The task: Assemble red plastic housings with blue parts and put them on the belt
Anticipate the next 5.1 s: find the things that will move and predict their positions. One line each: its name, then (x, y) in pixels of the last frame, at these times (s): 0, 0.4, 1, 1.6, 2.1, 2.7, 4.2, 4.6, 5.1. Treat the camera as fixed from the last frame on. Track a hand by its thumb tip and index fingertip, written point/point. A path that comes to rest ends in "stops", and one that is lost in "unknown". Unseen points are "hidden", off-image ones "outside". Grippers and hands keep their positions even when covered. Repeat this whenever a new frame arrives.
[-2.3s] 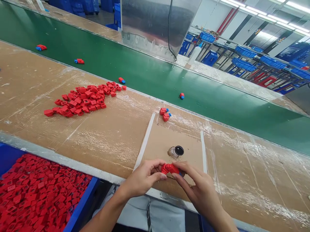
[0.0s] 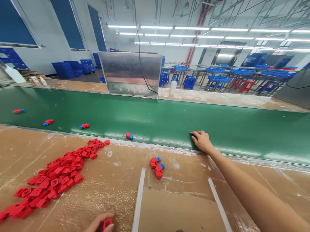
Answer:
red and blue plastic part: hidden (213, 153) outside outside outside outside hidden hidden hidden
right hand: (194, 136)/(192, 133) (212, 153)/(210, 147) outside outside outside outside outside outside outside

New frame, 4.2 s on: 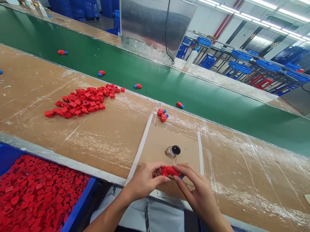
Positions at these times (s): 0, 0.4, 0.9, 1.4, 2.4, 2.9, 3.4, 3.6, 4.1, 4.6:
red and blue plastic part: (174, 171) (171, 173) (169, 174) (174, 169) hidden hidden hidden hidden hidden hidden
red square housing: hidden hidden hidden hidden hidden (110, 113) (124, 130) (127, 134) (154, 152) (161, 160)
red and blue plastic part: (180, 104) (180, 104) (180, 104) (180, 104) (180, 104) (180, 104) (218, 100) (222, 122) (251, 172) (199, 152)
left hand: (171, 180)/(172, 176) (169, 182)/(171, 182) (167, 181)/(169, 182) (171, 173)/(171, 174) (107, 107)/(103, 102) (114, 115)/(110, 116) (127, 130)/(127, 126) (131, 136)/(131, 131) (159, 156)/(160, 148) (165, 164)/(167, 159)
right hand: (176, 177)/(171, 169) (175, 178)/(167, 174) (173, 179)/(165, 176) (175, 173)/(170, 170) unknown

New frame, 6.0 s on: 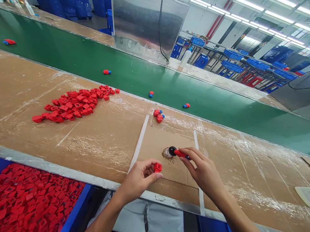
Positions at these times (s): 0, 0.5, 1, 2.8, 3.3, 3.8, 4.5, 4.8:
red and blue plastic part: (182, 154) (182, 152) (168, 170) hidden hidden hidden hidden hidden
red square housing: hidden hidden hidden hidden hidden (100, 130) (134, 143) (130, 147)
red and blue plastic part: (151, 94) (151, 94) (151, 94) (151, 94) (151, 94) (197, 79) (224, 138) (232, 152)
left hand: (163, 174)/(162, 171) (162, 175)/(163, 169) (163, 176)/(167, 167) (78, 113)/(74, 114) unknown
right hand: (182, 157)/(178, 151) (183, 157)/(179, 150) (171, 173)/(166, 166) unknown

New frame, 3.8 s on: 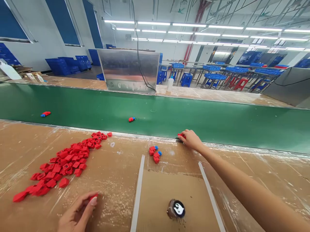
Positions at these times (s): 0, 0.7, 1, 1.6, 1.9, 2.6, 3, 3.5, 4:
red square housing: (93, 197) (131, 214) (129, 219) outside outside outside outside outside outside
red and blue plastic part: (180, 136) outside outside outside outside outside outside outside outside
left hand: (100, 201)/(100, 197) (134, 217)/(136, 202) (134, 220)/(133, 214) outside outside outside outside outside outside
right hand: (179, 136)/(182, 138) (214, 187)/(211, 188) (223, 202)/(216, 196) (222, 205)/(212, 193) (214, 220)/(204, 204) (197, 225)/(187, 213) (198, 223)/(188, 211) (202, 224)/(194, 212) outside

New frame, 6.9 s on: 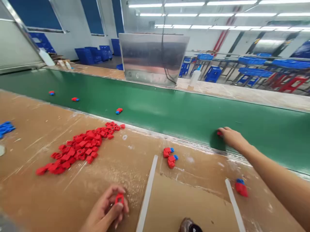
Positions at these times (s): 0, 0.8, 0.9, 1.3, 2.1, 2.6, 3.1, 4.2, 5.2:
red square housing: (120, 200) (142, 221) (146, 227) outside outside outside outside outside outside
red and blue plastic part: (220, 133) outside outside outside outside outside outside outside outside
left hand: (126, 203)/(127, 200) (144, 226)/(148, 216) outside/(152, 226) outside outside outside outside outside outside
right hand: (221, 134)/(217, 132) outside outside outside outside outside outside outside outside

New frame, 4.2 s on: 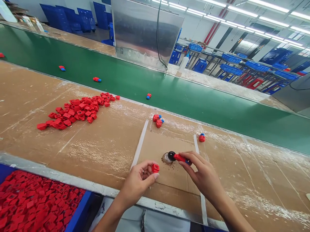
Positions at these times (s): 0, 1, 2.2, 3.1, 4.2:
red square housing: (155, 168) (155, 171) (156, 172) (155, 178) hidden
red and blue plastic part: (182, 159) (181, 158) (166, 171) (160, 178) hidden
left hand: (160, 173)/(160, 169) (160, 176)/(160, 171) (159, 178)/(162, 170) (156, 182)/(161, 186) (94, 118)/(90, 117)
right hand: (182, 161)/(178, 156) (181, 162)/(178, 156) (167, 175)/(164, 168) (164, 183)/(158, 183) unknown

